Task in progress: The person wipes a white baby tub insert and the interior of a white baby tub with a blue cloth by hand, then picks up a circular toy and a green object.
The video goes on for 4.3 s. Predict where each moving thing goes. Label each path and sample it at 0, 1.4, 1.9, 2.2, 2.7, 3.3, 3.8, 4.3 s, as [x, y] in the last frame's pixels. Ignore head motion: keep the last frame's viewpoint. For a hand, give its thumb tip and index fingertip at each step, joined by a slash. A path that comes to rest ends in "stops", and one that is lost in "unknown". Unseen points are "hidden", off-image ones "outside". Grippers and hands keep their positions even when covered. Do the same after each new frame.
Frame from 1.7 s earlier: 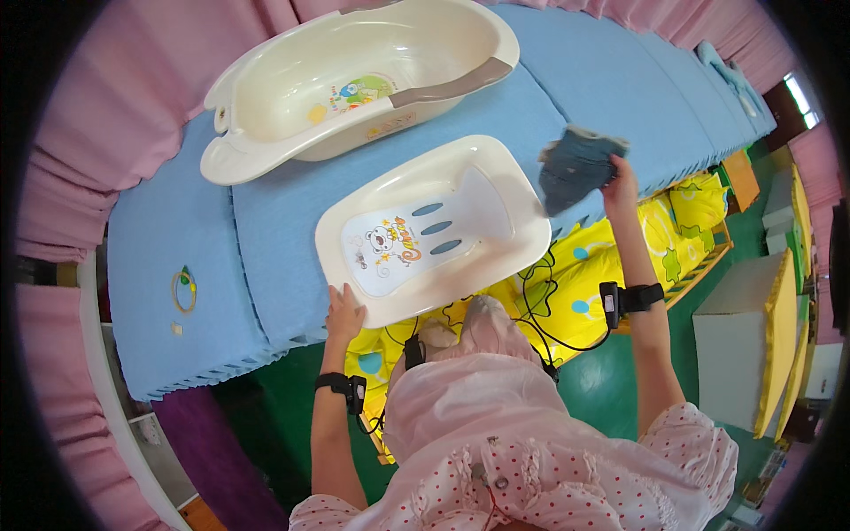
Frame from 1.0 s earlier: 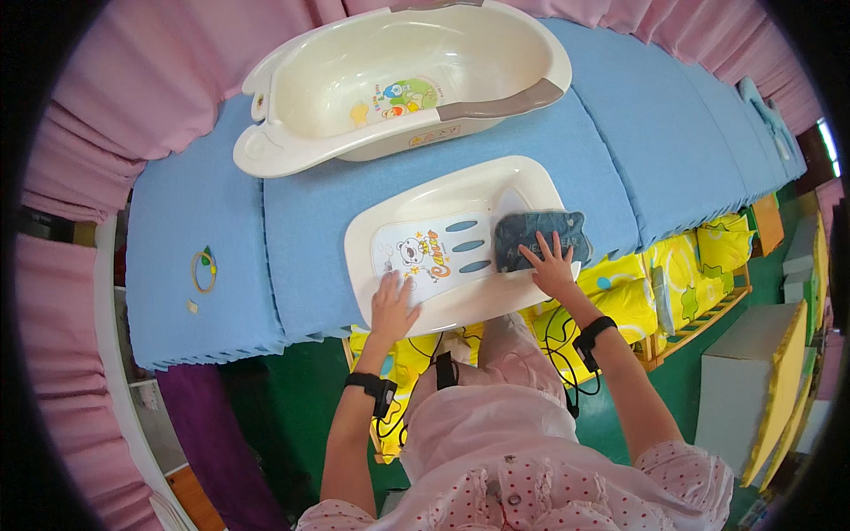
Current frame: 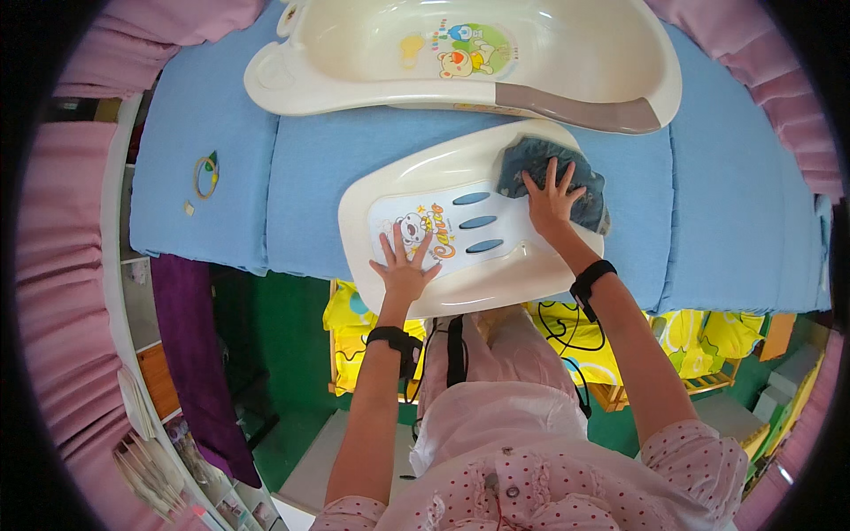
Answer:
white baby tub insert: [470, 223] [481, 228] [482, 229] [480, 231] [485, 228] [482, 232] [486, 229] [478, 217]
blue cloth: [552, 179] [555, 252] [561, 215] [548, 242] [577, 285] [575, 207] [570, 307] [591, 239]
left hand: [441, 268]/[432, 235] [443, 251]/[423, 224] [444, 257]/[425, 227] [443, 258]/[424, 229] [442, 255]/[426, 225] [441, 258]/[423, 226] [418, 264]/[407, 223] [373, 237]/[350, 214]
right hand: [538, 197]/[529, 175] [565, 265]/[561, 244] [537, 236]/[531, 216] [530, 278]/[525, 258] [574, 307]/[576, 306] [555, 243]/[553, 235] [579, 338]/[563, 312] [602, 260]/[590, 234]

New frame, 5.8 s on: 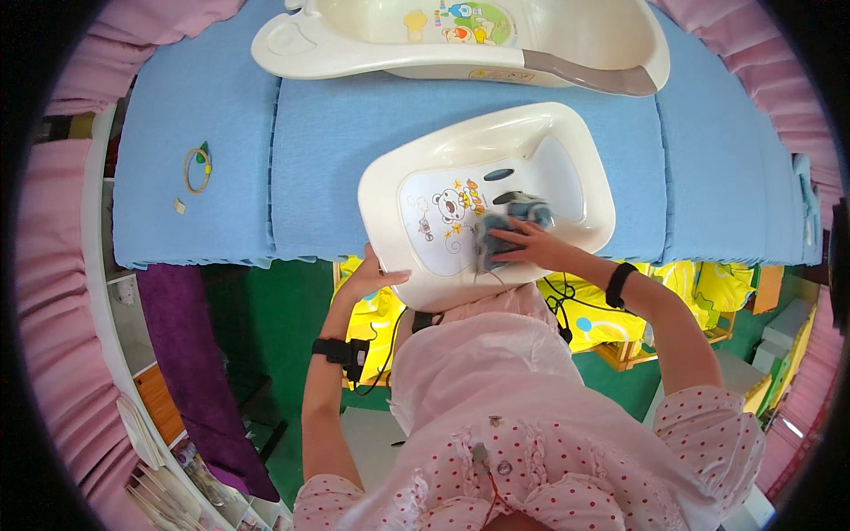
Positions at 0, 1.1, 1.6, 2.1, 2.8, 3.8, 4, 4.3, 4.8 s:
blue cloth: [510, 228] [428, 266] [568, 224] [559, 225] [459, 259] [524, 141] [479, 154] [434, 165] [390, 184]
left hand: [409, 280]/[387, 235] [378, 237]/[373, 232] [391, 231]/[381, 223] [387, 227]/[381, 223] [379, 229]/[372, 226] [388, 235]/[382, 233] [391, 233]/[386, 230] [391, 235]/[385, 232] [362, 235]/[385, 239]
right hand: [523, 256]/[498, 259] [437, 305]/[426, 307] [551, 244]/[545, 236] [533, 223]/[533, 210] [446, 257]/[440, 248] [498, 158]/[517, 136] [458, 176]/[453, 149] [409, 181]/[403, 166] [387, 228]/[371, 219]

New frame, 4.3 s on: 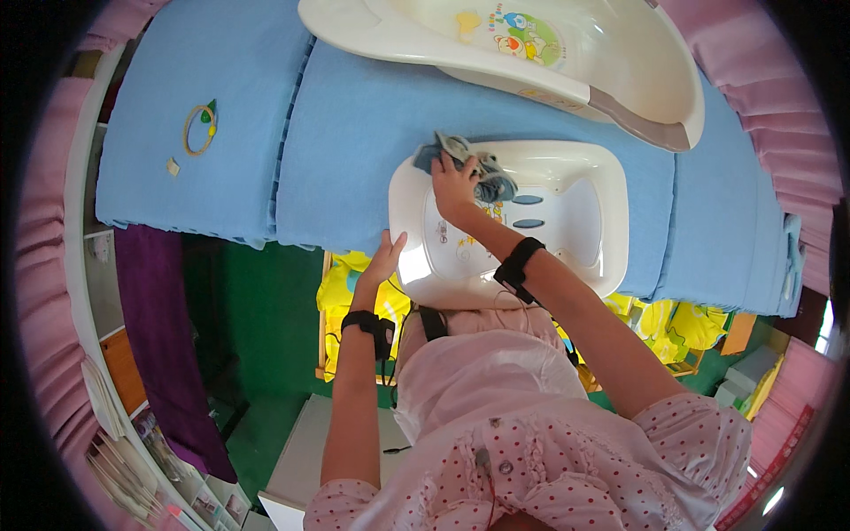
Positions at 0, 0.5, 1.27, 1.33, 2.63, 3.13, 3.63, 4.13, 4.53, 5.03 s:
white baby tub insert: [511, 224] [511, 224] [516, 210] [515, 217] [502, 269] [488, 260] [384, 305] [301, 241] [322, 203] [335, 207]
blue cloth: [465, 169] [417, 180] [457, 237] [487, 232] [582, 202] [540, 160] [605, 246] [549, 215] [440, 196] [454, 184]
left hand: [406, 232]/[397, 226] [376, 227]/[396, 234] [391, 220]/[396, 226] [391, 224]/[398, 231] [378, 327]/[358, 269] [364, 334]/[339, 281] [295, 499]/[225, 449] [219, 327]/[203, 321] [302, 317]/[313, 305] [343, 329]/[328, 315]
right hand: [436, 180]/[432, 163] [406, 224]/[391, 212] [486, 285]/[478, 285] [516, 273]/[506, 273] [568, 215]/[569, 188] [543, 182]/[541, 177] [613, 230]/[609, 224] [556, 205]/[537, 194] [457, 200]/[434, 190] [462, 201]/[433, 190]

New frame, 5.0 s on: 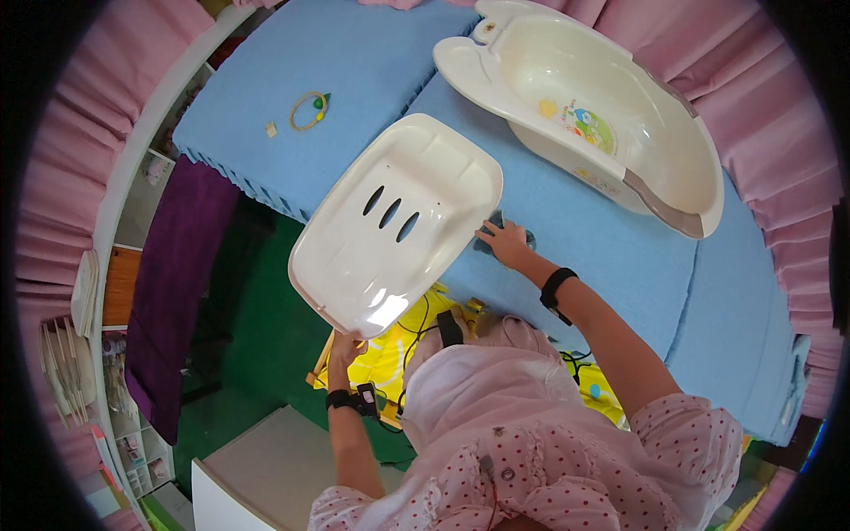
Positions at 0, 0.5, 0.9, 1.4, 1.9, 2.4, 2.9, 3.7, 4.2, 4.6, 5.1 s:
white baby tub insert: [393, 224] [453, 254] [475, 249] stops
blue cloth: [501, 234] [522, 265] [449, 215] [407, 263] [529, 202] [425, 247] [442, 249] [487, 290] [391, 293] [490, 312] [552, 259]
left hand: [359, 332]/[349, 316] [373, 321]/[366, 311] [393, 319]/[387, 314] [390, 318]/[385, 308] [391, 319]/[384, 305] [390, 323]/[385, 314] [390, 322]/[385, 311] [388, 324]/[382, 315] [362, 313]/[382, 314] [398, 321]/[380, 309] [389, 318]/[378, 310]
right hand: [503, 250]/[482, 234] [526, 236]/[512, 225] [449, 229]/[438, 217] [421, 300]/[407, 298] [541, 207]/[533, 196] [416, 288]/[401, 285] [445, 277]/[437, 279] [486, 310]/[479, 309] [393, 322]/[388, 320] [499, 331]/[498, 330] [559, 245]/[553, 239]

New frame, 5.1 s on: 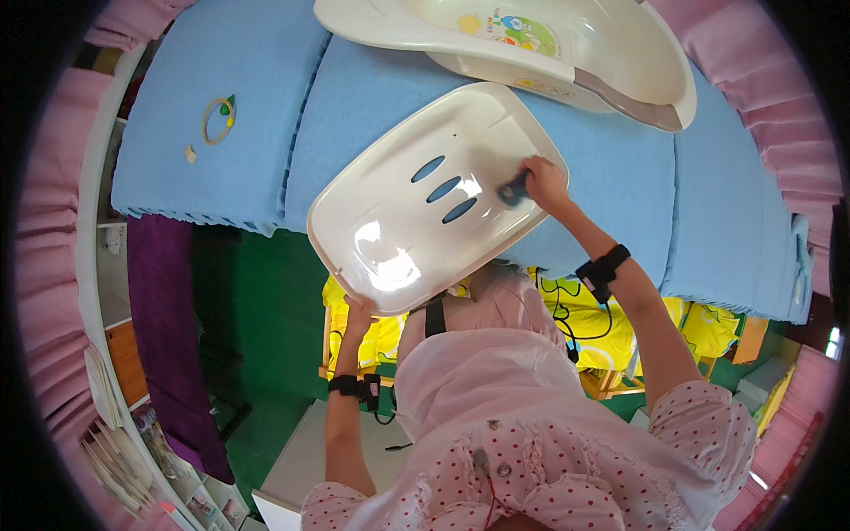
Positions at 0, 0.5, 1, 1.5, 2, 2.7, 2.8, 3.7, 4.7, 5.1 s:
blue cloth: [517, 189] [425, 238] [514, 175] [505, 190] [433, 179] [430, 149] [436, 144] [440, 132] [366, 262] [389, 263]
left hand: [370, 298]/[357, 292] [371, 298]/[360, 292] [364, 297]/[353, 290] [345, 294]/[337, 284] [349, 292]/[341, 282] [347, 287]/[343, 285] [343, 290]/[339, 288] [344, 291]/[343, 284] [323, 278]/[347, 269] [327, 276]/[337, 275]
right hand: [520, 172]/[511, 167] [441, 262]/[426, 262] [514, 210]/[504, 183] [511, 180]/[502, 157] [419, 228]/[406, 221] [421, 169]/[409, 165] [423, 165]/[410, 161] [427, 157]/[421, 154] [364, 303]/[347, 297] [412, 303]/[410, 304]

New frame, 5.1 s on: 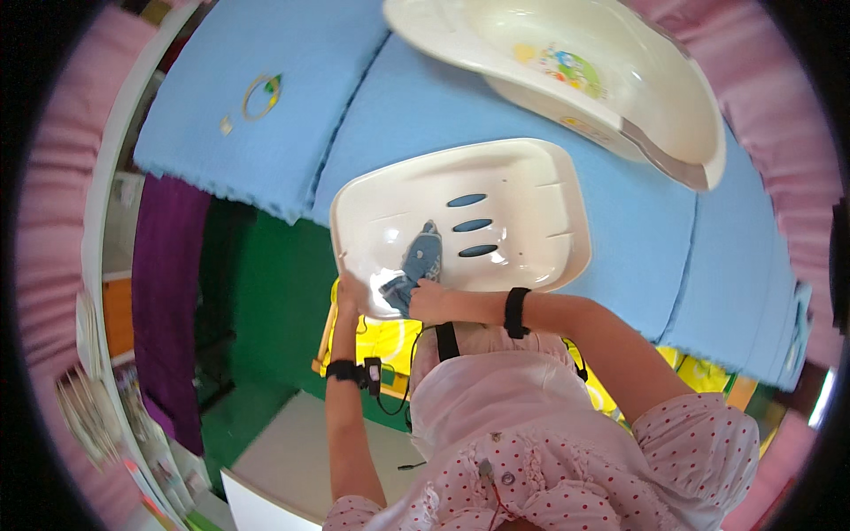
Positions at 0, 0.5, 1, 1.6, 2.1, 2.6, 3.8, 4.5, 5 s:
white baby tub insert: [461, 227] [464, 189] [467, 192] [462, 192] hidden hidden hidden [462, 191] [461, 193]
blue cloth: [414, 268] [583, 217] [565, 191] [527, 175] [536, 226] [543, 219] [543, 254] [568, 219] [554, 249]
left hand: [346, 268]/[356, 269] [422, 189]/[410, 153] [501, 213]/[495, 174] [499, 213]/[489, 176] unknown
right hand: [429, 311]/[426, 312] [558, 226]/[554, 206] [571, 191]/[575, 197] [518, 198]/[510, 175] [532, 251]/[518, 238] [568, 201]/[556, 191] [517, 281]/[518, 274] [547, 254]/[545, 247] [530, 277]/[530, 265]

